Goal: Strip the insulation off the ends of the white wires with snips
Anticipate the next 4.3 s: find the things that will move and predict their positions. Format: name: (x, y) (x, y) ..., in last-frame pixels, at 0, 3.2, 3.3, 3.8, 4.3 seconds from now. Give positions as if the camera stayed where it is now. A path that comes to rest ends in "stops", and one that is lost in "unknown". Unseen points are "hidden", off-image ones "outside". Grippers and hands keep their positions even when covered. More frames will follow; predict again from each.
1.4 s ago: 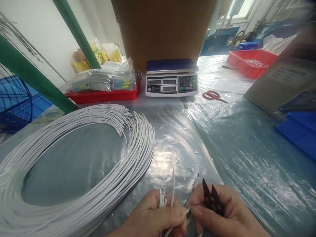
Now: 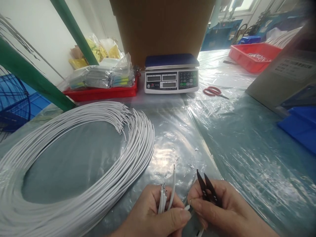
bunch of white wires: (165, 203) hidden hidden (169, 206) (172, 209)
black thread snips: (210, 194) hidden hidden (220, 220) outside

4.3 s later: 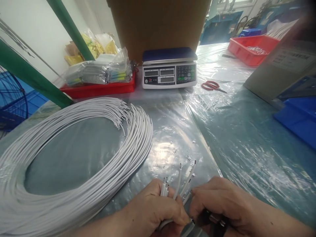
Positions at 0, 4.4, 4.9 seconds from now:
bunch of white wires: (169, 196) hidden (162, 194)

